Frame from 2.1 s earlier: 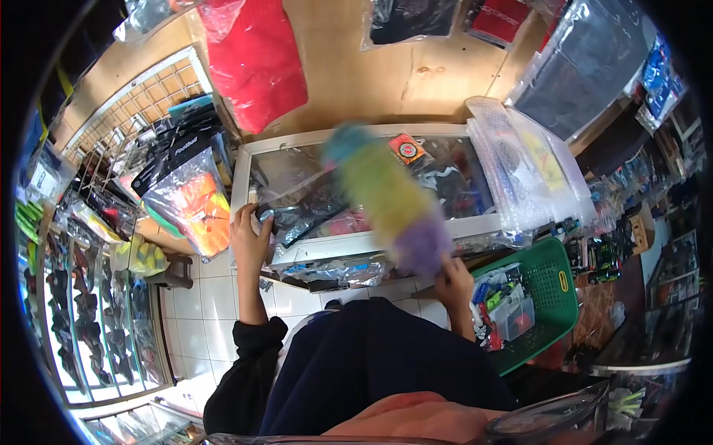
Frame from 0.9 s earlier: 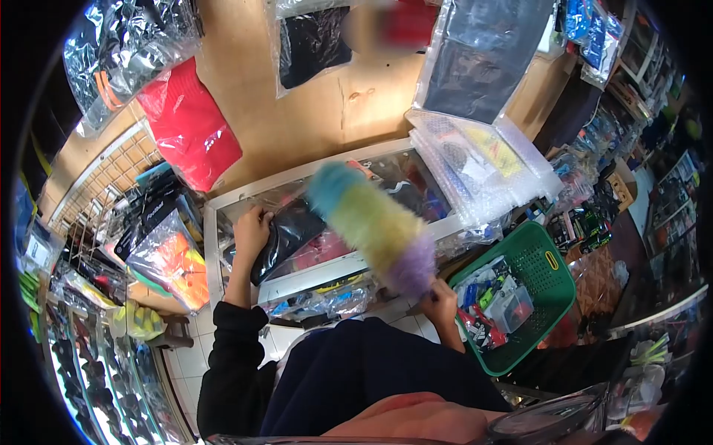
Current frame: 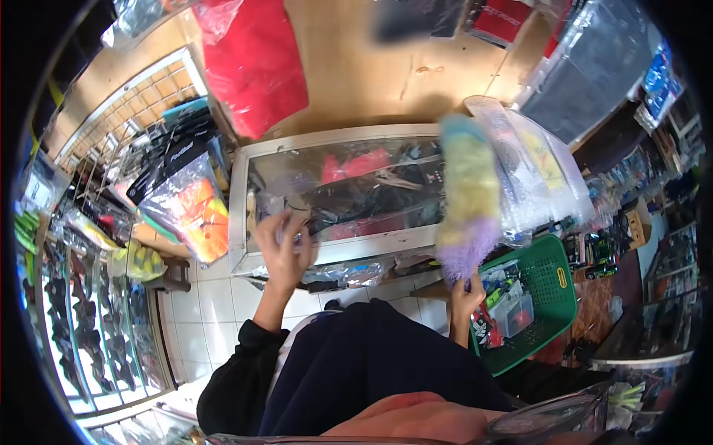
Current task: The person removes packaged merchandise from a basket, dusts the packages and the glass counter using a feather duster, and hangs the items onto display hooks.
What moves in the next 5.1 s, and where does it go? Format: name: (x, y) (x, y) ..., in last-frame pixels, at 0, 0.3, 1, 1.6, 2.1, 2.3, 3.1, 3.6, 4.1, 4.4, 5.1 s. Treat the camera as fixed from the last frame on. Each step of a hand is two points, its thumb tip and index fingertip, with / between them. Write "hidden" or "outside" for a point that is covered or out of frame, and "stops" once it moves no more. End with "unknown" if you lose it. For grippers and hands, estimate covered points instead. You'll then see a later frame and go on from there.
multicolored feather duster: (469, 198) (377, 220) (425, 199) (425, 199) (423, 198) (423, 199) (423, 198) (373, 221) (464, 196) (457, 184) (461, 154)
black socks pack with red label: (368, 198) (403, 185) (349, 201) (349, 200) (352, 200) (351, 200) (355, 202) (420, 182) (402, 192) (402, 191) (278, 305)
left hand: (306, 232)/(305, 217) (282, 225)/(271, 207) (312, 238)/(308, 209) (307, 233)/(307, 221) (306, 230)/(305, 223) (306, 226)/(305, 220) (319, 219)/(319, 185) (320, 228)/(313, 197) (366, 223)/(364, 179) (365, 218)/(372, 179) (252, 324)/(265, 305)
right hand: (461, 278)/(466, 265) (438, 288)/(434, 275) (452, 278)/(453, 265) (451, 278)/(451, 265) (451, 280)/(451, 264) (450, 280)/(450, 264) (446, 281)/(447, 266) (437, 285)/(437, 270) (467, 275)/(469, 262) (483, 257)/(486, 237) (336, 286)/(327, 238)

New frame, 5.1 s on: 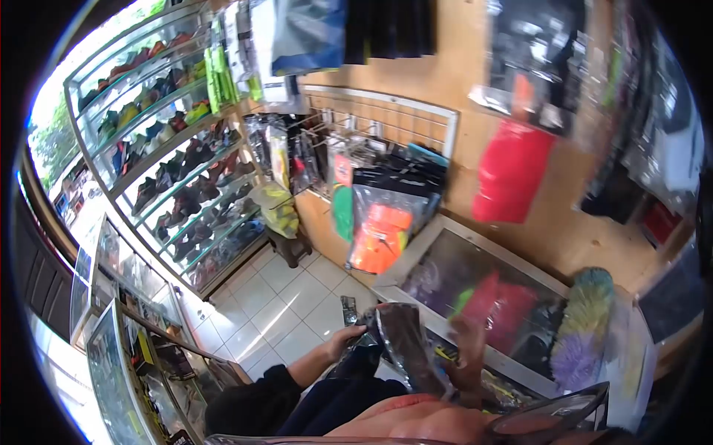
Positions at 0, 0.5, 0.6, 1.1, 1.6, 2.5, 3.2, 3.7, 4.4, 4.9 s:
black socks pack with red label: (390, 334) (280, 296) (272, 292) (260, 218) (256, 178) (244, 129) (247, 72) (259, 54) (254, 72) (249, 74)
left hand: (362, 328)/(380, 326) (246, 285)/(262, 290) (245, 284)/(260, 290) (228, 232)/(236, 234) (222, 186)/(228, 185) (200, 123)/(206, 116) (193, 58)/(188, 50) (204, 40)/(201, 32) (206, 79)/(203, 69) (221, 170)/(222, 164)
right hand: (444, 354)/(468, 319) (265, 286)/(273, 253) (254, 269)/(258, 248) (239, 188)/(241, 186) (220, 149)/(223, 147) (191, 104)/(194, 96) (191, 46)/(191, 42) (202, 29)/(204, 26) (208, 76)/(206, 64) (231, 199)/(236, 193)

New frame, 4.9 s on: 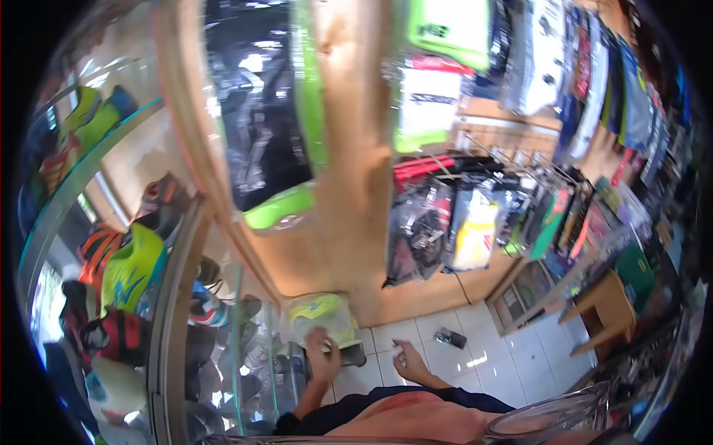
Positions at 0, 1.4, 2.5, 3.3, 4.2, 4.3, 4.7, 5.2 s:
multicolored feather duster: hidden (615, 205) (615, 205) (615, 205) (615, 205) (615, 205) (618, 205) (617, 221)
blue socks pack: hidden hidden (622, 279) (628, 263) (612, 223) stops
left hand: (330, 344)/(324, 333) (511, 335)/(511, 333) (622, 273)/(622, 271) (620, 271)/(619, 271) (620, 236)/(619, 231) (615, 237)/(613, 230) (614, 237)/(611, 229) (614, 237)/(608, 225)
right hand: (397, 358)/(398, 343) (561, 383)/(562, 382) (624, 286)/(622, 287) (628, 267)/(625, 267) (623, 237)/(620, 237) (628, 230)/(631, 225) (630, 224)/(629, 222) (629, 248)/(629, 242)

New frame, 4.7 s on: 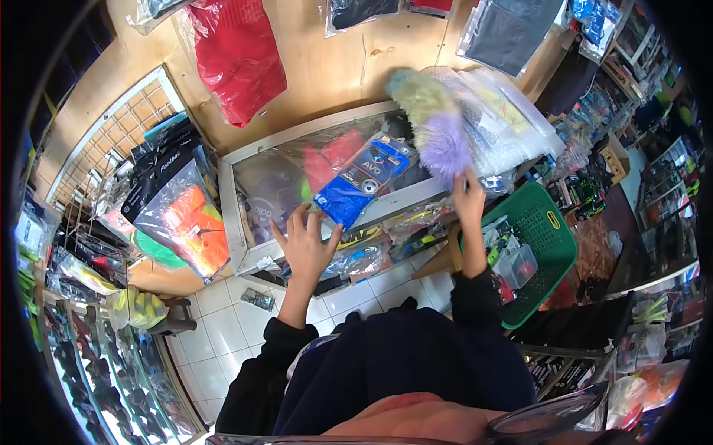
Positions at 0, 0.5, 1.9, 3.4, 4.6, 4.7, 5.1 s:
multicolored feather duster: (431, 126) (416, 167) (368, 223) (413, 178) (418, 180) (360, 205) (348, 225)
blue socks pack: (363, 181) (359, 183) (380, 163) (354, 194) (357, 192) (393, 166) (379, 173)
left hand: (335, 228)/(319, 212) (339, 227)/(310, 203) (334, 238)/(309, 208) (331, 237)/(312, 216) (343, 241)/(314, 214) stops
right hand: (454, 176)/(460, 169) (436, 238)/(437, 224) (441, 270)/(440, 260) (440, 254)/(444, 237) (440, 258)/(443, 241) (435, 270)/(434, 255) (428, 274)/(427, 259)

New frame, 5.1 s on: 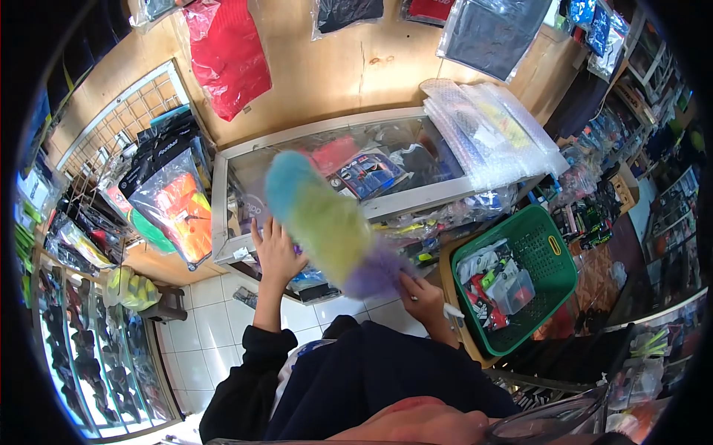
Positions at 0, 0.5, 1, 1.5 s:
multicolored feather duster: (329, 228) (386, 190) (391, 177) (331, 210)
blue socks pack: (362, 178) (328, 200) (333, 193) (368, 169)
right hand: (404, 287)/(403, 271) (419, 266)/(423, 254) (414, 254)/(418, 241) (409, 272)/(406, 259)

